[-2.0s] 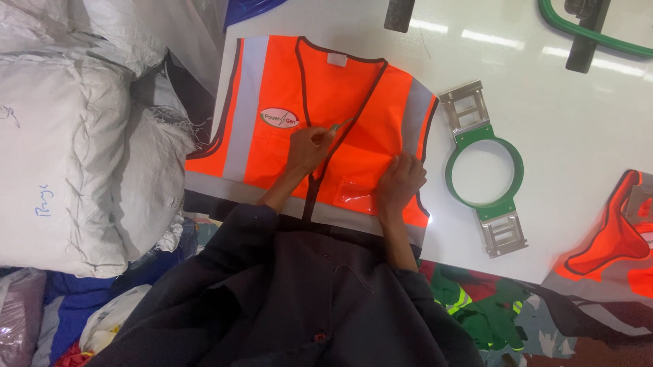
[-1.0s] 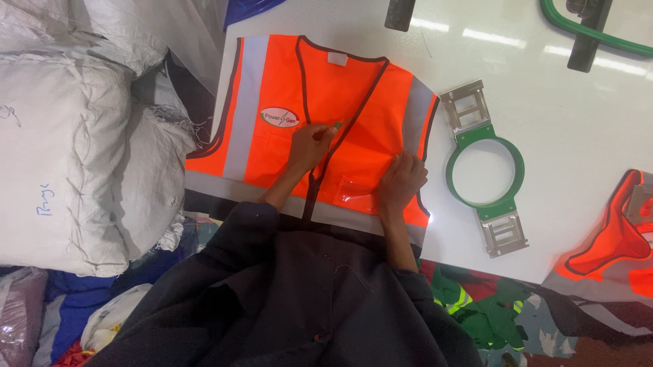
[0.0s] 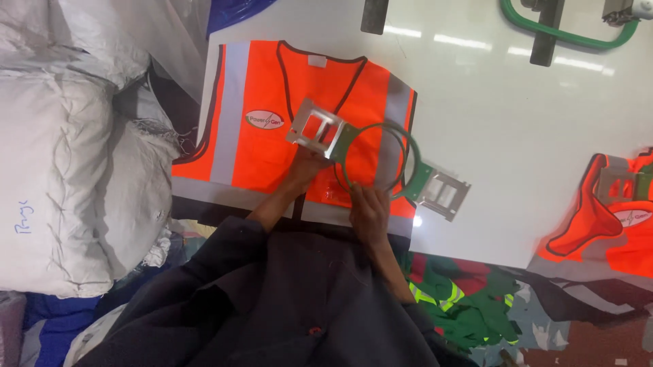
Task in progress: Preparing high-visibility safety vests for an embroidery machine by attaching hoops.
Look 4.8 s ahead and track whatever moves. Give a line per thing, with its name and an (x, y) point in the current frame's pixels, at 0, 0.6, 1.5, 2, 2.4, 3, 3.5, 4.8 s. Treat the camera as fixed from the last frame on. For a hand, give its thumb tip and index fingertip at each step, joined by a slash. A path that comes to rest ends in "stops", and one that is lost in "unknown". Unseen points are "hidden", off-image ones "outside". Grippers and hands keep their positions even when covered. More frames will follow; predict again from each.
thin green hoop ring with screw: (372, 158) (370, 158) (399, 153) (404, 163) (398, 177) (382, 207) (369, 254) (356, 270)
green hoop with metal brackets: (380, 160) (371, 157) (402, 146) (404, 160) (399, 173) (382, 202) (368, 262) (355, 280)
left hand: (331, 160)/(321, 163) (340, 153)/(340, 145) (364, 151)/(366, 125) (366, 158)/(367, 138) (361, 158)/(377, 159) (334, 178)/(347, 179) (311, 268)/(325, 255) (327, 299)/(337, 283)
right hand: (354, 193)/(354, 187) (347, 187)/(348, 180) (427, 130)/(424, 147) (444, 144)/(434, 161) (439, 155)/(427, 161) (433, 192)/(436, 175) (405, 272)/(422, 257) (377, 318)/(383, 299)

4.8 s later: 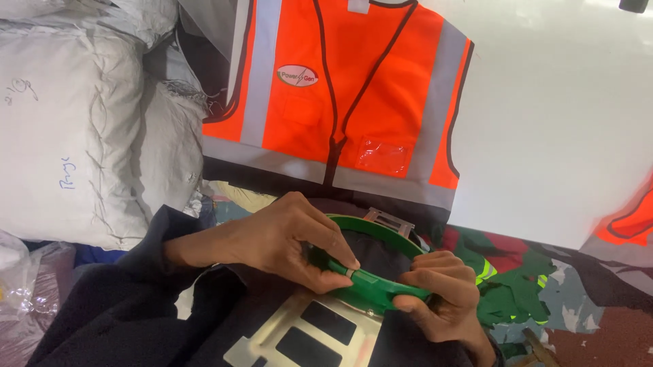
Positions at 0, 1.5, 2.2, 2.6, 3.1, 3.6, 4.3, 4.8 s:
thin green hoop ring with screw: (373, 255) (393, 253) (360, 178) (327, 97) (316, 97) (308, 87) (343, 86) (350, 98)
green hoop with metal brackets: (371, 267) (393, 268) (378, 272) (568, 159) (566, 143) (561, 131) stops
left hand: (339, 286)/(351, 269) (352, 263)/(361, 243) (327, 142)/(332, 133) (284, 75)/(297, 82) (274, 85)/(280, 83) (266, 81)/(271, 79) (331, 94)/(325, 107) (351, 128)/(346, 104)
right hand: (394, 308)/(402, 286) (388, 305)/(414, 257) (420, 244)/(429, 237) (608, 129)/(606, 120) (594, 115)/(593, 114) (443, 113)/(449, 117) (354, 123)/(359, 125) (399, 116)/(422, 91)

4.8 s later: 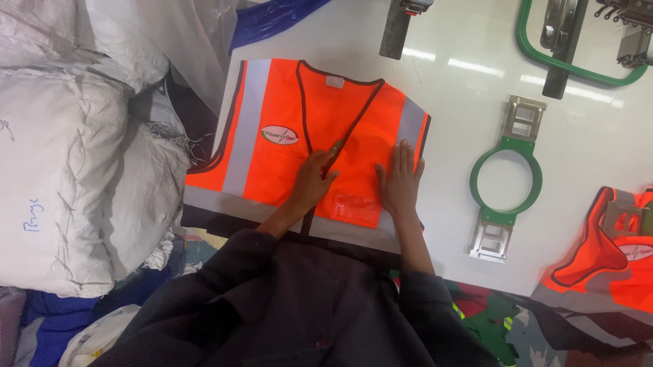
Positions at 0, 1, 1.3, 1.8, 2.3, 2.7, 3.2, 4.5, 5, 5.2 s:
left hand: (337, 173)/(333, 152) (332, 136)/(326, 124) (338, 144)/(335, 135) (332, 149)/(327, 137) (342, 194)/(337, 157) (348, 195)/(336, 157) (344, 161)/(338, 133) (350, 215)/(340, 179) (390, 92)/(395, 67) (392, 87)/(393, 91)
right hand: (379, 164)/(399, 144) (373, 181)/(413, 159) (357, 201)/(412, 174) (354, 203)/(407, 174) (351, 203)/(406, 173) (355, 198)/(408, 173) (364, 185)/(403, 162) (373, 126)/(393, 96) (413, 110)/(416, 110) (418, 109)/(418, 111)

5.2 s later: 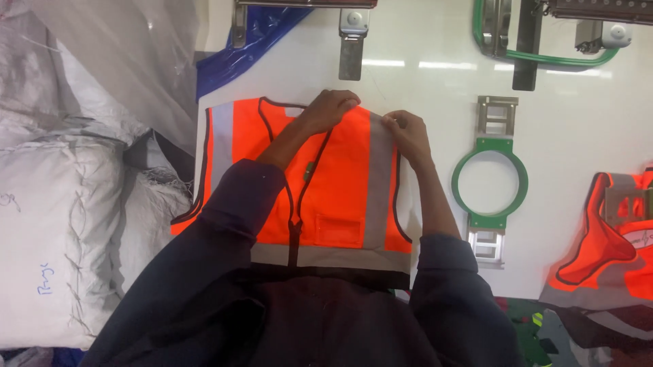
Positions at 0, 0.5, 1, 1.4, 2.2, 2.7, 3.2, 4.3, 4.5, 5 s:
left hand: (356, 106)/(359, 109) (351, 112)/(354, 105) (329, 147)/(332, 139) (309, 170)/(309, 161) (314, 180)/(306, 158) (328, 214)/(305, 178) (327, 211)/(308, 177) (330, 214)/(303, 184) stops
right hand: (383, 124)/(386, 124) (380, 127)/(386, 126) (380, 165)/(396, 148) (332, 225)/(379, 188) (330, 216)/(379, 183) (331, 216)/(378, 184) (333, 213)/(381, 181) (338, 200)/(378, 167) (334, 206)/(375, 172) (335, 207)/(372, 174)

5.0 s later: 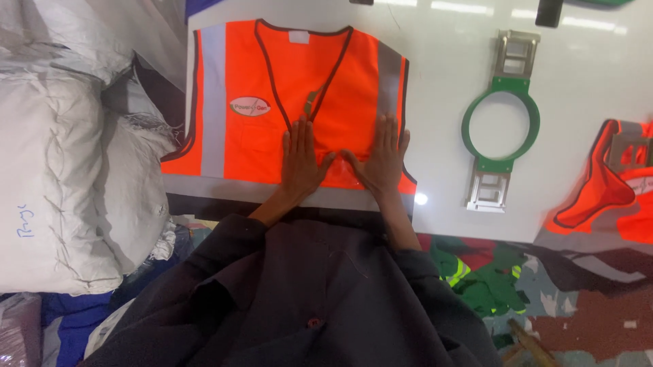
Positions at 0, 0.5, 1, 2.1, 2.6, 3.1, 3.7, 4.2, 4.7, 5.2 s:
left hand: (334, 154)/(307, 122) (308, 103)/(304, 91) (311, 107)/(306, 93) (317, 98)/(320, 88) (318, 98)/(320, 89) (318, 101)/(321, 90) (346, 157)/(325, 118) (346, 161)/(314, 125) stops
right hand: (340, 150)/(382, 114) (346, 148)/(384, 116) (343, 149)/(385, 114) (344, 153)/(386, 123) (340, 157)/(385, 121) (339, 156)/(386, 121) (348, 140)/(392, 105) (344, 80)/(359, 42) (343, 80)/(358, 41) (348, 148)/(400, 111)

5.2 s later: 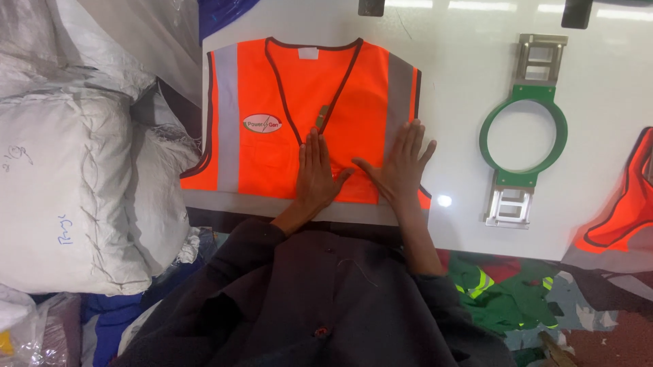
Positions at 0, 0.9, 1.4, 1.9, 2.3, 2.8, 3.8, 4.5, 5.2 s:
green hoop with metal brackets: (523, 136) (523, 136) (523, 136) (523, 136) (523, 136) (523, 136) (359, 138) (358, 134) (358, 131)
left hand: (353, 171)/(319, 136) (353, 173)/(320, 140) (352, 175)/(320, 142) (350, 178)/(319, 142) (347, 174)/(337, 145) (330, 164)/(328, 151) (269, 132)/(268, 119) (272, 136)/(268, 126) (272, 137)/(270, 128)
right hand: (354, 161)/(407, 123) (361, 144)/(407, 108) (366, 115)/(397, 82) (369, 121)/(402, 92) (367, 130)/(399, 100) (494, 142)/(546, 158) (391, 128)/(383, 105) (393, 122)/(384, 100) (393, 119)/(382, 97)

